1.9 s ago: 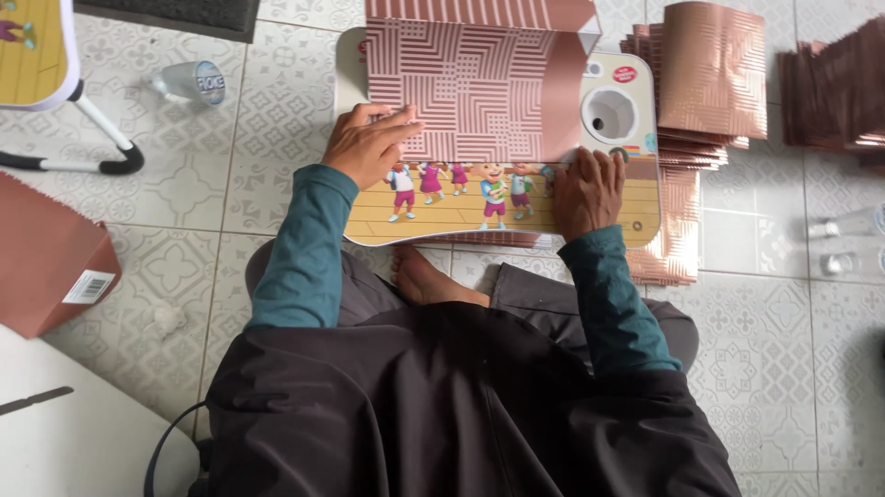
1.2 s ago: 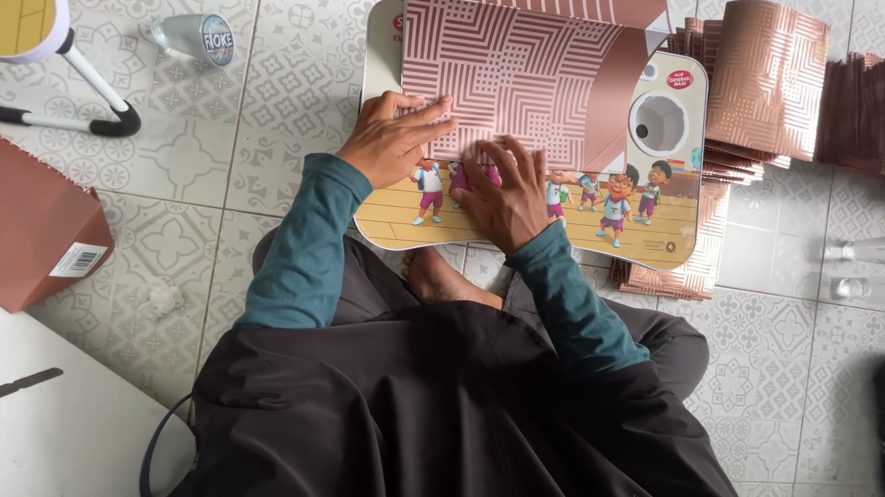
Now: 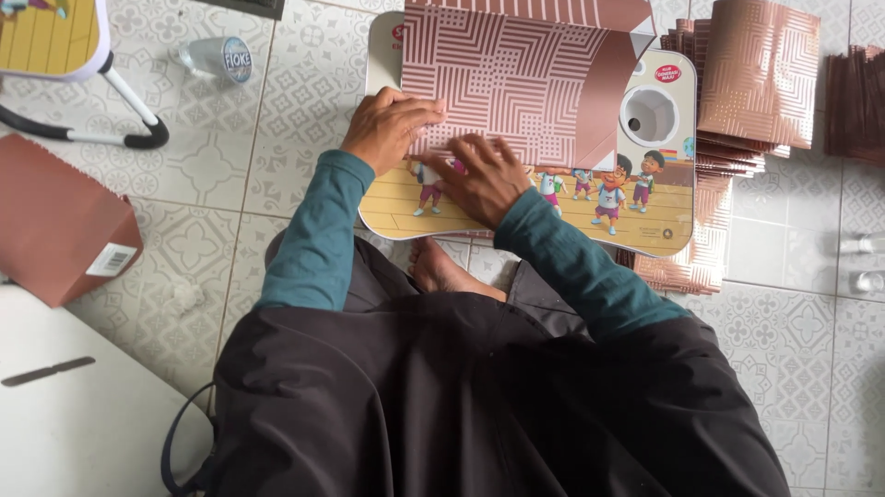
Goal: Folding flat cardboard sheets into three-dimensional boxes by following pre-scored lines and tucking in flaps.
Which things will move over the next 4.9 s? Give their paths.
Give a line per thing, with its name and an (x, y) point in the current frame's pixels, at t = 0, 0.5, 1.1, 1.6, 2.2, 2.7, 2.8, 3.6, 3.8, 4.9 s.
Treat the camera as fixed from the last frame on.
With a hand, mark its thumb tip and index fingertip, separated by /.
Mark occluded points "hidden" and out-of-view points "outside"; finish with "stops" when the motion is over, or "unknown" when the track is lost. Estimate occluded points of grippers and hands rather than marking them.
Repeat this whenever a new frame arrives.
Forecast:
rose-gold patterned cardboard box blank: (512, 83) (518, 85) (516, 92) (500, 186) (497, 173) (501, 172) (499, 173) (496, 174) (496, 175) (502, 179)
left hand: (423, 128)/(441, 120) (427, 129)/(447, 125) (455, 112)/(464, 107) (509, 211)/(508, 173) (516, 203)/(513, 163) (514, 203)/(514, 161) (514, 203)/(513, 161) (511, 206)/(513, 167) (516, 204)/(506, 169) (514, 213)/(518, 166)
right hand: (435, 179)/(426, 148) (590, 186)/(598, 173) (517, 175)/(516, 174) (503, 286)/(509, 280) (491, 105)/(483, 74) (500, 103)/(509, 71) (525, 96)/(533, 76) (533, 121)/(537, 95) (464, 101)/(466, 80) (569, 116)/(572, 92)

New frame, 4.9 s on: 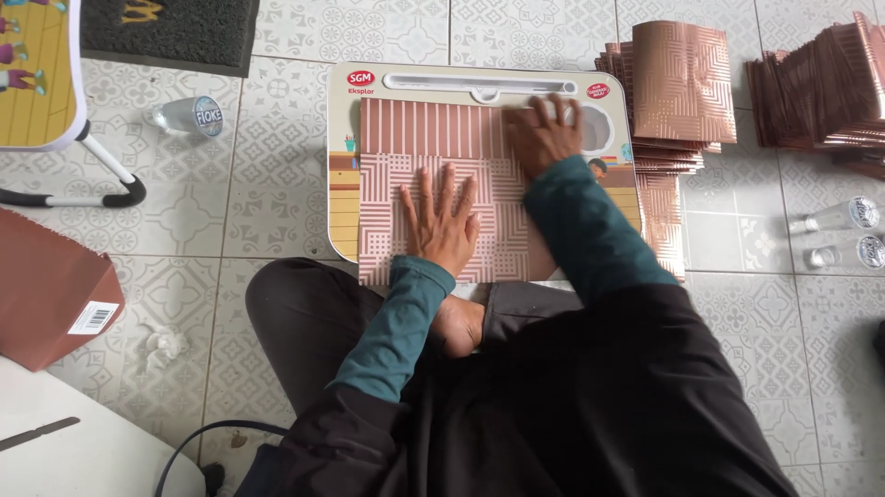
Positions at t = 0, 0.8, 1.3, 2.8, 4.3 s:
rose-gold patterned cardboard box blank: (460, 191) (454, 191) (464, 127) (428, 140) (428, 140)
left hand: (475, 218)/(472, 176) (445, 204)/(449, 186) (421, 181)/(406, 156) (387, 162)/(361, 125) (388, 165)/(384, 151)
right hand: (510, 130)/(508, 110) (474, 106)/(471, 106) (572, 96)/(583, 85) (479, 143)/(502, 103) (386, 115)/(373, 86)

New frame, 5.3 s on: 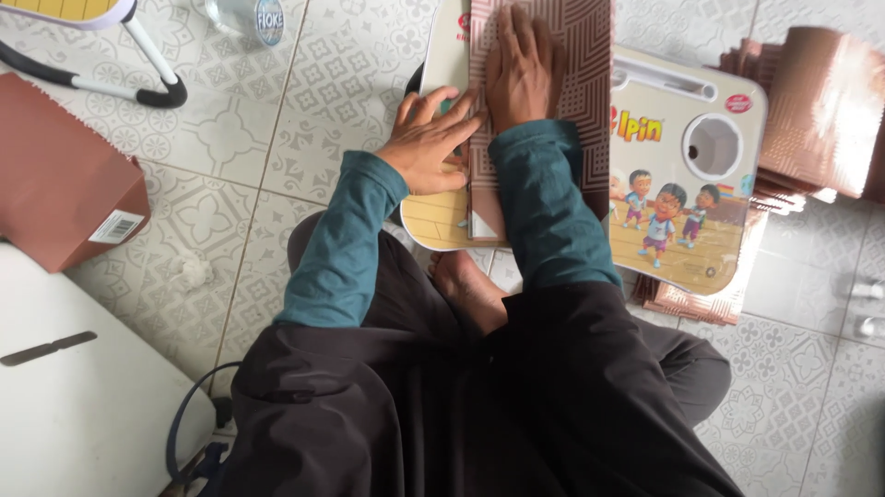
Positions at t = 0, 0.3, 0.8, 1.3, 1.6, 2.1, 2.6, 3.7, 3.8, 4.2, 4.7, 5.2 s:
rose-gold patterned cardboard box blank: (539, 110) (541, 122) stops
left hand: (455, 179)/(474, 123) (461, 179)/(478, 116) (460, 178)/(470, 126) (460, 176)/(480, 115) (456, 172)/(480, 118) (470, 184)/(480, 116) (462, 192)/(481, 110) (454, 206)/(478, 110) (454, 206)/(479, 111) (466, 183)/(474, 118) (458, 206)/(477, 109) (456, 198)/(475, 101)
right hand: (496, 47)/(503, 9) (500, 47)/(507, 24) (500, 125)/(499, 103) (498, 171)/(499, 147) (495, 209)/(502, 182) (493, 212)/(499, 179) (472, 185)/(472, 155) (491, 240)/(489, 226) (489, 240)/(487, 228) (486, 253)/(483, 238) (505, 170)/(502, 144) (492, 254)/(497, 222)

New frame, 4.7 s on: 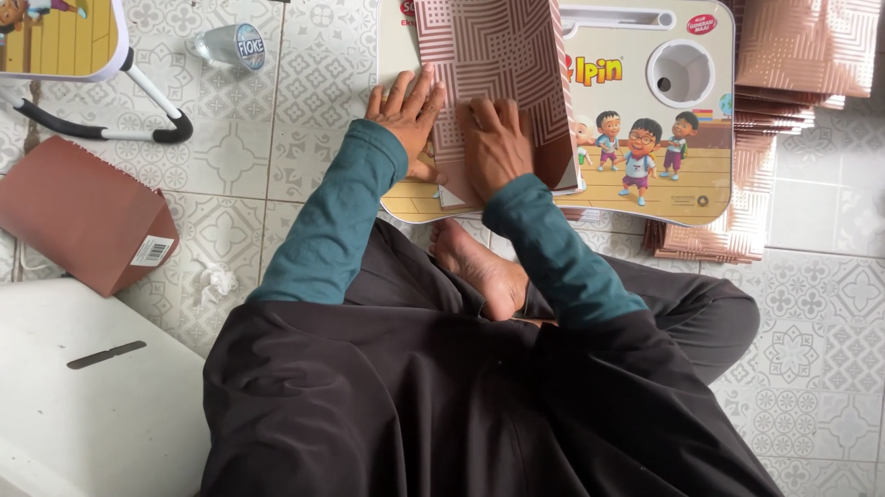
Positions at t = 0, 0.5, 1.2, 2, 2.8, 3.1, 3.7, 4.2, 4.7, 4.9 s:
rose-gold patterned cardboard box blank: (495, 83) (496, 81) (488, 79) (484, 81) (476, 88) (476, 93) (479, 98) (473, 105) (480, 102) (480, 97)
left hand: (439, 181)/(438, 83) (437, 173)/(437, 76) (508, 83)/(505, 28) (515, 92)/(533, 47) (529, 101)/(515, 39) (529, 98)/(521, 46) (529, 107)/(524, 64) (529, 111)/(526, 60) (536, 120)/(513, 33) (527, 93)/(520, 51)
right hand: (467, 132)/(459, 107) (469, 215)/(465, 182) (506, 143)/(493, 131) (543, 114)/(541, 81) (495, 31)/outside (501, 10)/outside (511, 7)/outside outside (513, 87)/outside (529, 91)/(526, 57)

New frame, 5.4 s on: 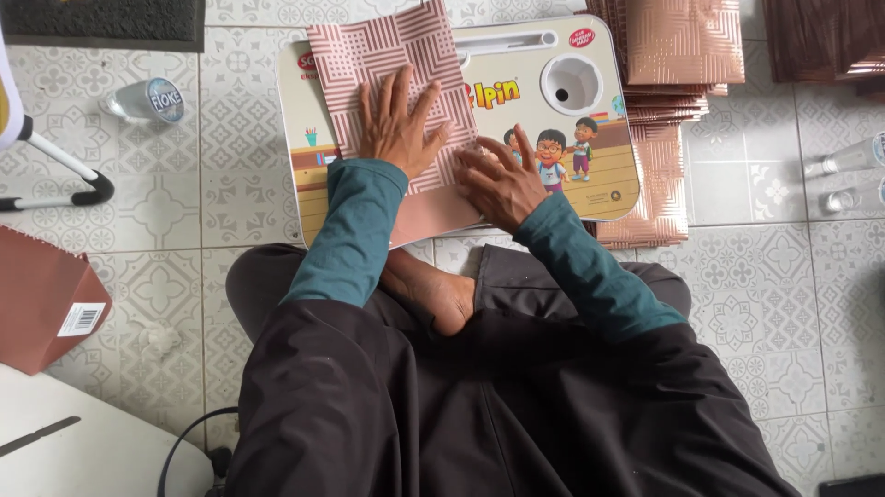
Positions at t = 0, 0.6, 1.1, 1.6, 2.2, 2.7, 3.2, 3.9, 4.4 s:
rose-gold patterned cardboard box blank: (401, 124) (401, 123) (390, 138) (402, 142) (426, 117) (412, 108) (412, 110) (406, 106) (403, 111)
left hand: (446, 124)/(435, 82) (450, 122)/(435, 80) (450, 185)/(448, 161) (451, 235)/(459, 211) (469, 162)/(500, 158) (460, 145)/(483, 128) (439, 147)/(476, 126) (475, 137)/(483, 115) (471, 138)/(483, 117)
right hand: (465, 189)/(465, 178) (472, 216)/(471, 212) (481, 229)/(462, 221) (479, 233)/(471, 226) (494, 204)/(513, 194) (480, 163)/(499, 149) (483, 156)/(491, 151) stops

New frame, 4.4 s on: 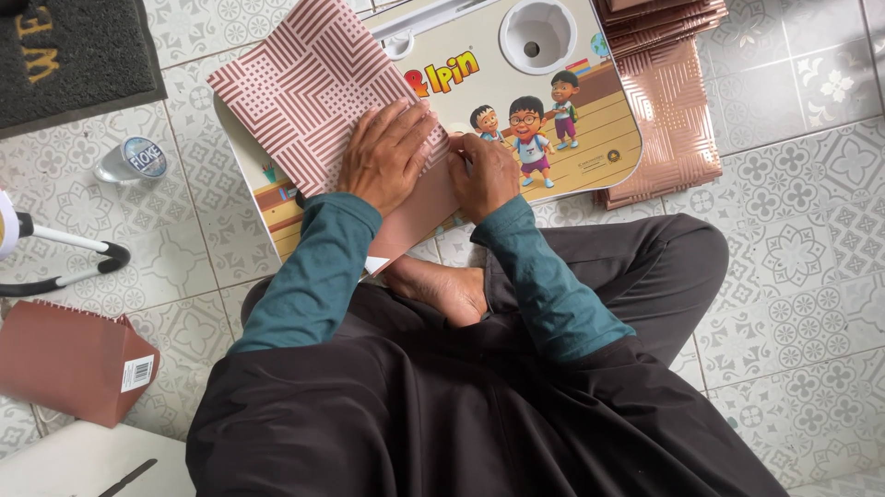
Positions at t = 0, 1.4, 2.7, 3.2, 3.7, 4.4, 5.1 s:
rose-gold patterned cardboard box blank: (348, 135) (346, 142) (446, 225) (548, 376) (505, 315) (522, 343) (539, 323)
left hand: (428, 147)/(436, 119) (419, 142)/(431, 120) (398, 414)/(354, 312) (500, 393)/(450, 352) (577, 421)/(577, 369) (491, 441)/(485, 454) (513, 382)/(490, 361)
right hand: (454, 159)/(454, 150) (468, 235)/(456, 204) (565, 262)/(554, 251) (565, 428)/(589, 458) (521, 399)/(542, 359) (568, 419)/(524, 392) (545, 346)/(515, 324)

